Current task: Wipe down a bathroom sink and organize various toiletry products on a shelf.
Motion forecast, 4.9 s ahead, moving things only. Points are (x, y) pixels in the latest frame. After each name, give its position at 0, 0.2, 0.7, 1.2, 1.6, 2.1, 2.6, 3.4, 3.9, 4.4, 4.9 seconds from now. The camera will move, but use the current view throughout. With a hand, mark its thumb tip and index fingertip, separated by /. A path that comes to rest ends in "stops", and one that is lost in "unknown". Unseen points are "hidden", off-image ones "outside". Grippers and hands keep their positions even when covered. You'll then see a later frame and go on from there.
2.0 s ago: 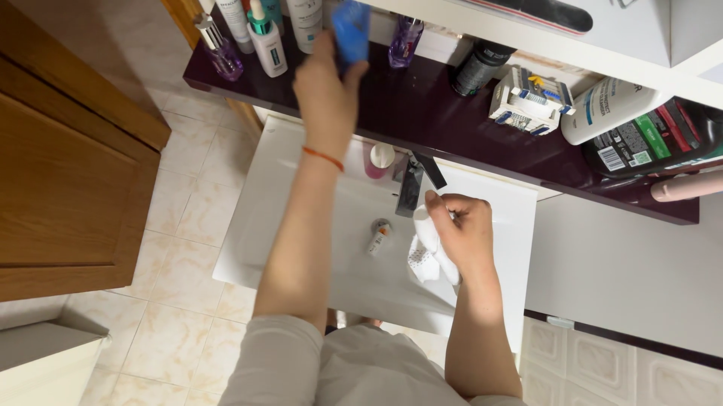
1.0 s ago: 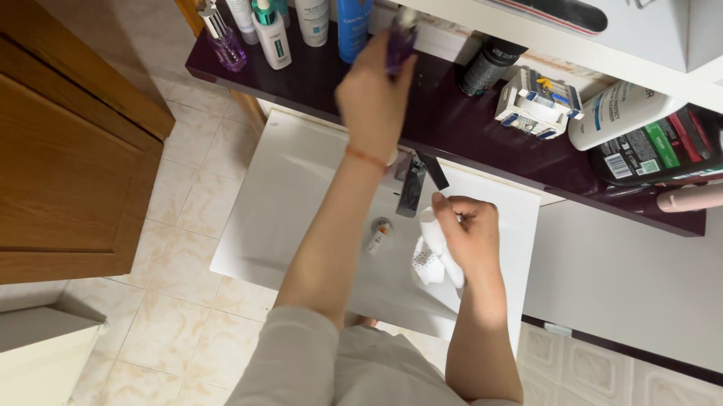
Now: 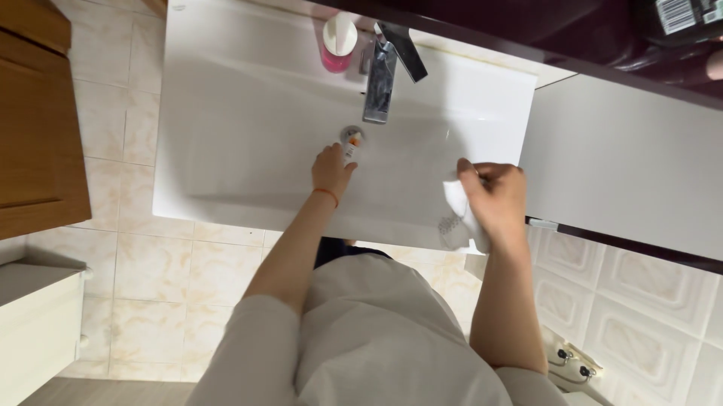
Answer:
white cleaning cloth: (459, 214) (452, 184) (465, 151) (479, 199) (468, 199) (412, 155) (394, 162) (309, 138) (302, 146) (320, 157) outside
white dropper bottle with orange collar: (350, 148) (353, 145) (372, 140) (373, 145) (367, 138) (344, 144) (367, 148) (232, 111) (117, 37) outside outside
left hand: (355, 165)/(340, 155) (356, 161)/(345, 152) (373, 154)/(368, 134) (374, 143)/(372, 127) (358, 127)/(365, 124) (345, 141)/(345, 133) (379, 171)/(382, 152) (270, 123)/(253, 86) (175, 47)/outside outside (99, 8)/outside
right hand: (464, 164)/(465, 179) (449, 119)/(441, 107) (453, 66)/(436, 65) (481, 125)/(461, 136) (481, 138)/(468, 126) (407, 113)/(398, 76) (401, 144)/(392, 146) (338, 85)/(304, 83) (321, 110)/(315, 107) (333, 116)/(326, 120) (181, 56)/(144, 39)

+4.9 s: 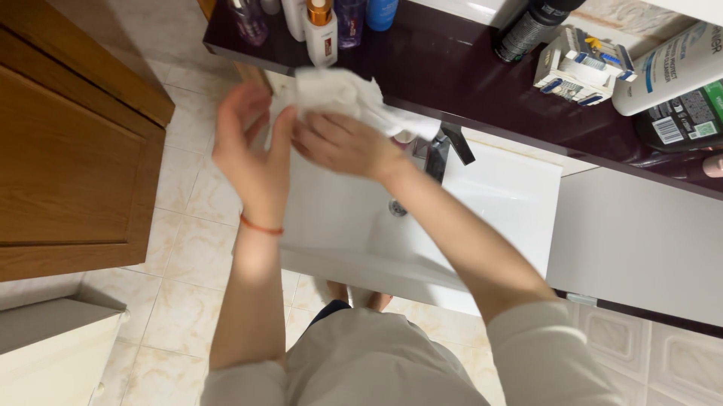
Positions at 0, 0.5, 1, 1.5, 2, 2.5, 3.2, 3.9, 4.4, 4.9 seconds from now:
white cleaning cloth: (339, 97) (474, 115) (584, 182) (690, 179) hidden outside (395, 60) (468, 136) (567, 114) (546, 137)
black spray can: (531, 28) (531, 28) (565, 10) (662, 40) hidden hidden hidden hidden hidden hidden
small white and blue crate holder: (581, 65) (581, 65) (581, 65) (581, 65) hidden hidden (574, 49) (449, 26) (451, 29) (522, 43)
left hand: (294, 111)/(255, 84) (280, 147)/(266, 132) (579, 29)/outside (709, 183)/(687, 19) unknown
right hand: (313, 137)/(298, 126) (417, 124)/(405, 105) (613, 168)/(636, 138) outside unknown

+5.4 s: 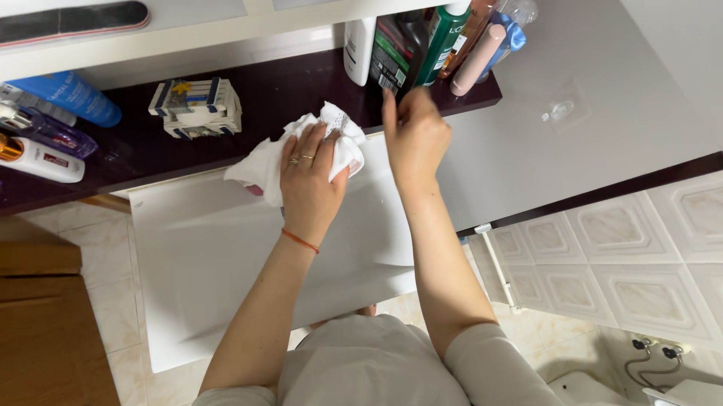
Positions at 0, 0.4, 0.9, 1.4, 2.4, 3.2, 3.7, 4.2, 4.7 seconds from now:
white cleaning cloth: (296, 152) (295, 154) (297, 154) (297, 154) (420, 132) (203, 189) (160, 281) (209, 301) (209, 301)
black Garnier bottle: (395, 59) (411, 63) (405, 72) (410, 63) (408, 87) (408, 87) hidden hidden hidden
left hand: (344, 160)/(334, 136) (346, 164)/(336, 138) (347, 166)/(337, 140) (349, 166)/(337, 139) (447, 147)/(472, 126) (263, 188)/(290, 170) (179, 276)/(188, 263) (287, 317)/(279, 307) (337, 308)/(335, 294)
right hand: (389, 93)/(406, 112) (378, 101)/(399, 124) (395, 107)/(426, 66) (391, 89)/(432, 85) (494, 201)/(500, 203) (427, 211)/(427, 214) (333, 310)/(347, 313) (333, 317)/(337, 295) (346, 309)/(341, 293)

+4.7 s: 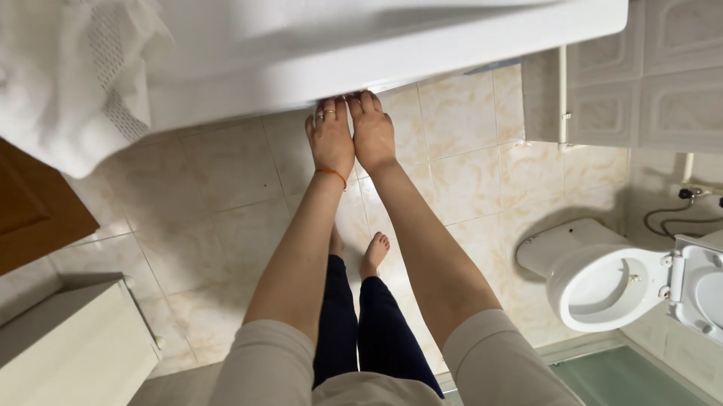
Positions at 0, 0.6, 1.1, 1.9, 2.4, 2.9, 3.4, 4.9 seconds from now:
plain dark cabinet door: (305, 109) (205, 104) (143, 145) stops
dark cabinet door with wire rack: (418, 81) (477, 85) (513, 110) stops
clear spray bottle: hidden hidden hidden hidden (300, 96) (277, 221) outside hidden
white spray bottle with red nozzle: hidden hidden hidden hidden (315, 31) (383, 223) (400, 281) outside
left hand: (345, 120)/(342, 98) (294, 204)/(295, 182) (331, 189)/(317, 172) (272, 2)/outside (289, 58)/(271, 48) (265, 166)/(260, 144) unknown
right hand: (359, 124)/(353, 97) (430, 179)/(436, 162) (408, 181)/(438, 165) outside (328, 14)/(338, 7) (389, 179)/(397, 150) unknown

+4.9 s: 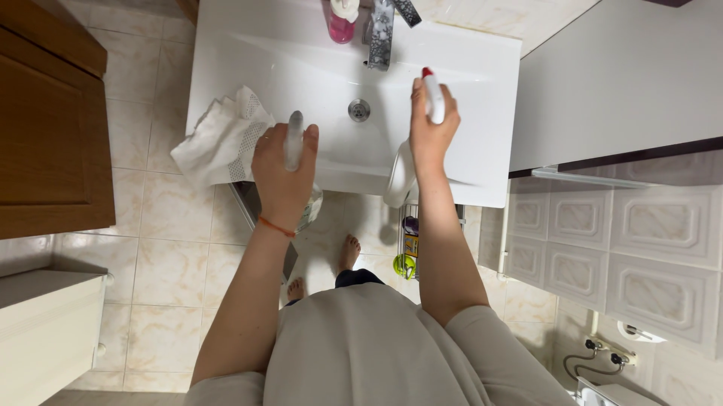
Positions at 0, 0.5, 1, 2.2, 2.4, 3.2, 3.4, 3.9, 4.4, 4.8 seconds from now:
clear spray bottle: (303, 180) (299, 187) (301, 213) (326, 220) (354, 224) hidden hidden hidden hidden hidden
white spray bottle with red nozzle: (413, 141) (402, 163) (384, 200) (379, 226) (381, 235) hidden hidden hidden hidden hidden
purple spray bottle with black trigger: (411, 224) (411, 224) (411, 224) (411, 224) (411, 224) (411, 224) (411, 224) (430, 203) (417, 216) (374, 228)
left hand: (315, 131)/(302, 137) (313, 141)/(300, 149) (317, 171)/(301, 173) (349, 220)/(330, 201) (367, 226)/(352, 211) (359, 175)/(353, 177) (357, 170)/(350, 164) (369, 214)/(367, 208) (393, 240)/(397, 218) (379, 229)/(389, 203)
right hand: (417, 82)/(429, 85) (403, 103)/(404, 109) (374, 149)/(378, 159) (373, 209)/(381, 201) (376, 233)/(388, 218) (376, 180)/(378, 177) (369, 173)/(371, 168) (435, 211)/(458, 210) (413, 235)/(416, 221) (377, 227)/(374, 207)

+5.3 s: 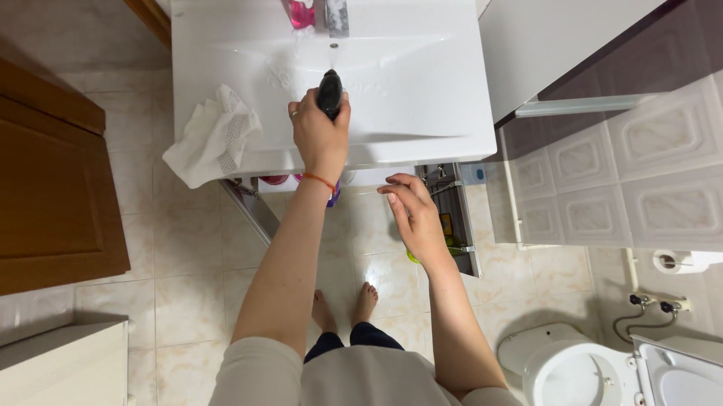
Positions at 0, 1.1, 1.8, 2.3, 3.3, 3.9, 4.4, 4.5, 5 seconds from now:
white cleaning cloth: (212, 138) (212, 138) (212, 138) (212, 138) (249, 152) (316, 65) (335, 67) (324, 48) (334, 39)
plain dark cabinet door: (251, 209) (251, 209) (251, 209) (278, 237) hidden hidden hidden hidden hidden
dark cabinet door with wire rack: (454, 220) (455, 211) (435, 201) (411, 199) (378, 199) hidden hidden hidden hidden
purple spray bottle with black trigger: (331, 141) (403, 220) (413, 180) hidden hidden hidden hidden hidden hidden
left hand: (347, 98)/(329, 99) (407, 222)/(392, 214) (393, 222)/(377, 198) (336, 264)/(304, 267) (265, 171)/(261, 156) (354, 84)/(347, 52) (353, 101)/(353, 78) (357, 95)/(354, 68) (359, 49)/(352, 16)
right hand: (390, 197)/(382, 191) (437, 252)/(459, 237) (427, 238)/(433, 243) (388, 203)/(391, 214) (400, 207)/(401, 202) (390, 187)/(391, 188) (402, 164)/(404, 168) stops

